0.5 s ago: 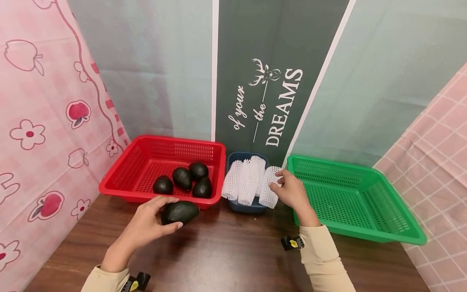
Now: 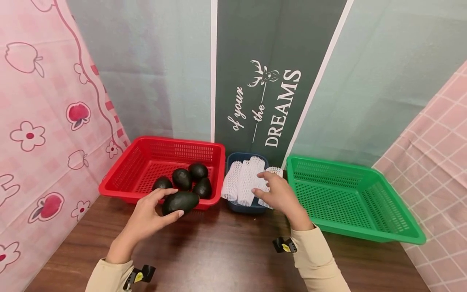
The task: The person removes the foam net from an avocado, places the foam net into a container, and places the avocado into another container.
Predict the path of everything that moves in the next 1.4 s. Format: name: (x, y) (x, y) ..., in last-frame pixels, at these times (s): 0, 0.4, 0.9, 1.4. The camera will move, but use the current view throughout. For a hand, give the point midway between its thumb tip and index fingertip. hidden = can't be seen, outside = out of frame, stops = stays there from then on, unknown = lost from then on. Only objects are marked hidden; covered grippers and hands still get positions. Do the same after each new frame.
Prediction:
dark green avocado: (181, 203) (182, 192) (183, 182) (180, 188)
left hand: (182, 205) (184, 194) (184, 184) (183, 183)
right hand: (260, 184) (243, 187) (229, 190) (226, 194)

